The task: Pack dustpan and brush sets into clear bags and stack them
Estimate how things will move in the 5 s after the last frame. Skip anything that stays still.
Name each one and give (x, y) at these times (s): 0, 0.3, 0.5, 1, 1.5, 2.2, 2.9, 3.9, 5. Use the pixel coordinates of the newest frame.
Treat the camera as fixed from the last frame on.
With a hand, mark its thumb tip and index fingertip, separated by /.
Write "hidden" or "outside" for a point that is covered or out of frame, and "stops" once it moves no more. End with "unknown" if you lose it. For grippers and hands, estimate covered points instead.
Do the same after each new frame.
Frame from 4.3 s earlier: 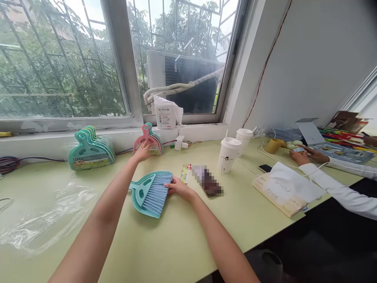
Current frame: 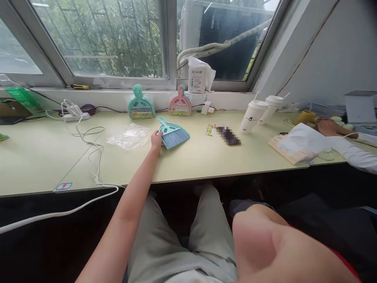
teal dustpan: (172, 134) (161, 130) (168, 123) (177, 127) (168, 136) (168, 142) (187, 146) (191, 145) (183, 144)
teal brush with blue bristles: (171, 133) (161, 130) (170, 123) (180, 126) (202, 141) (199, 143) (187, 144) (191, 144) (180, 145)
left hand: (162, 134)/(163, 132) (156, 130)/(153, 125) (166, 131)/(163, 123) (173, 136)/(173, 127) (154, 133)/(156, 130) (151, 134)/(152, 130) (171, 137)/(174, 133) (175, 145)/(177, 146) (172, 135)/(168, 130)

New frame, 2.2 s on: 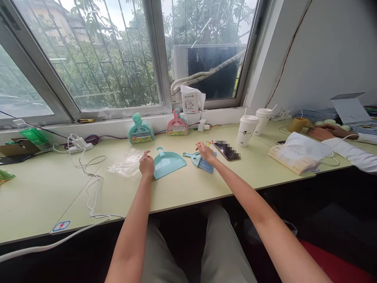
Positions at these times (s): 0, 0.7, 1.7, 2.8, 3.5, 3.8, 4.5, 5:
teal dustpan: (168, 163) (187, 165) (190, 164) (183, 164) (173, 156) (171, 156) (169, 157) (166, 158)
teal brush with blue bristles: (199, 160) (187, 164) (191, 162) (180, 165) (172, 155) (169, 155) (167, 155) (164, 156)
colorful label card: (209, 145) (209, 145) (209, 145) (209, 145) (207, 145) (206, 146) (190, 151) (192, 155)
left hand: (151, 157)/(151, 153) (170, 159)/(173, 154) (175, 165)/(177, 167) (171, 156)/(167, 151) (169, 160)/(166, 152) (167, 158)/(164, 154) (164, 158)/(161, 155) (162, 158)/(158, 155)
right hand: (198, 147)/(196, 147) (181, 162)/(179, 157) (184, 163)/(183, 162) (185, 156)/(175, 158) (203, 147)/(197, 146) (205, 150)/(203, 145) (196, 157)/(193, 156) (196, 163)/(199, 152)

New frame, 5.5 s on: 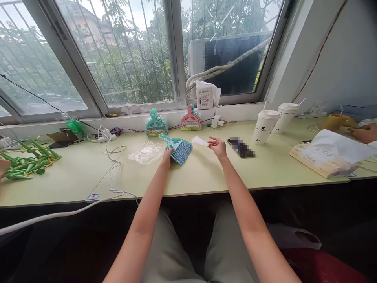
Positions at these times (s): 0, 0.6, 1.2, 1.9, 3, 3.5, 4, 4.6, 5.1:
teal dustpan: (178, 149) (180, 148) (186, 149) (186, 148) (190, 144) (190, 146) (189, 145) (193, 146) (185, 154)
teal brush with blue bristles: (177, 148) (178, 146) (184, 147) (184, 146) (188, 142) (189, 144) (188, 143) (191, 145) (183, 153)
colorful label card: (200, 141) (203, 135) (194, 150) (190, 154) (199, 145) (197, 148) (195, 147) (197, 146) (190, 153)
clear plastic bag: (147, 153) (147, 153) (147, 153) (147, 153) (147, 153) (147, 153) (147, 153) (157, 150) (153, 151)
left hand: (175, 149)/(172, 146) (175, 148)/(173, 145) (183, 148)/(183, 147) (186, 152)/(183, 145) (190, 151)/(187, 144) (191, 152)/(187, 145) (185, 146)/(182, 142) (170, 151)/(172, 148) (162, 152)/(163, 151)
right hand: (208, 146)/(208, 137) (211, 137)/(209, 136) (204, 144)/(201, 144) (199, 145)/(201, 139) (196, 146)/(201, 144) (195, 148)/(198, 145) (196, 149)/(197, 145) (199, 149)/(200, 146) (193, 154)/(193, 150)

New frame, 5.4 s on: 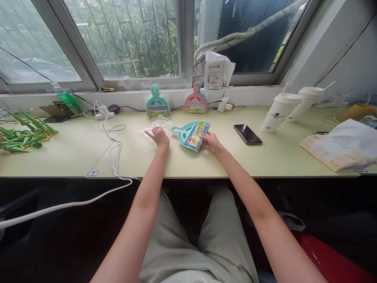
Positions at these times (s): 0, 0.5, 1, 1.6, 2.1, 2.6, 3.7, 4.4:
teal dustpan: (192, 134) (187, 138) (193, 135) (196, 127) (195, 125) (194, 123) (193, 124) (206, 121)
teal brush with blue bristles: (190, 134) (185, 137) (191, 134) (194, 126) (193, 123) (192, 121) (191, 121) (205, 119)
colorful label card: (198, 134) (193, 137) (198, 135) (200, 130) (200, 128) (200, 127) (196, 130) (210, 126)
clear plastic bag: (156, 129) (153, 130) (159, 127) (180, 113) (175, 109) (180, 112) (182, 114) (203, 113)
left hand: (162, 135)/(164, 128) (166, 137)/(164, 133) (168, 135)/(166, 130) (179, 135)/(184, 123) (172, 120)/(165, 118) (188, 130)/(191, 126) (190, 127)/(188, 126) (203, 128)/(204, 128)
right hand: (199, 137)/(200, 133) (195, 139)/(195, 135) (198, 137)/(200, 133) (199, 132)/(203, 128) (200, 131)/(203, 128) (200, 129)/(201, 128) (195, 132)/(199, 129) (204, 129)/(208, 128)

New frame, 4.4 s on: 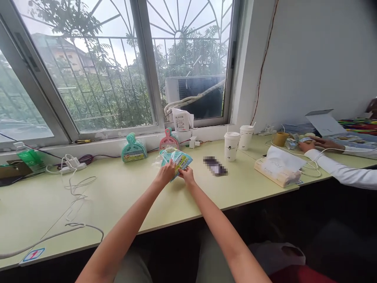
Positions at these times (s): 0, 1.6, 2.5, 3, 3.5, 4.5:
teal dustpan: (177, 161) (184, 156) (163, 169) (164, 169) (175, 157) (164, 168)
teal brush with blue bristles: (176, 160) (183, 155) (161, 167) (162, 167) (174, 155) (164, 167)
colorful label card: (181, 165) (187, 161) (171, 172) (172, 172) (180, 163) (168, 174)
clear plastic bag: (169, 158) (172, 151) (165, 166) (165, 171) (176, 160) (164, 169)
left hand: (175, 169)/(177, 168) (172, 158)/(166, 155) (149, 156)/(161, 153) (163, 155)/(171, 154) (168, 159)/(173, 161) (160, 174)/(161, 170)
right hand: (176, 169)/(180, 167) (186, 163)/(188, 161) (172, 173)/(172, 169) (172, 174)/(171, 171) (180, 164)/(180, 162) (175, 176)/(176, 170)

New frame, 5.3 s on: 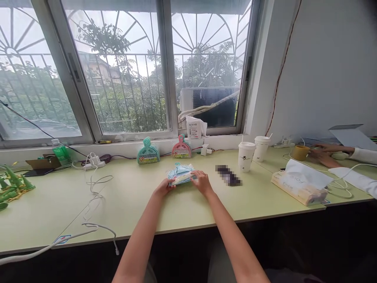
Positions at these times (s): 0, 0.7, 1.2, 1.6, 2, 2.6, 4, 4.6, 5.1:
teal dustpan: (181, 175) (185, 175) (189, 171) (192, 170) (185, 169) (155, 161) (148, 155) stops
teal brush with blue bristles: (181, 173) (185, 174) (188, 169) (192, 169) (185, 167) (155, 160) (148, 154) stops
colorful label card: (183, 179) (187, 181) (190, 178) (193, 177) (186, 176) (156, 167) (149, 161) stops
clear plastic bag: (181, 175) (185, 176) (189, 171) (192, 171) (185, 170) (155, 162) (148, 155) stops
left hand: (176, 180)/(177, 178) (182, 183)/(179, 177) (184, 175)/(173, 164) (187, 181)/(187, 177) (176, 177)/(172, 171) (148, 168)/(147, 168) (142, 161)/(136, 154) (140, 159)/(137, 154) (141, 158)/(141, 154)
right hand: (192, 178)/(190, 175) (196, 176)/(196, 177) (199, 175)/(201, 173) (204, 174)/(206, 172) (195, 176)/(201, 174) (165, 167)/(167, 165) (166, 153)/(168, 150) (190, 155)/(191, 154) (191, 154)/(192, 152)

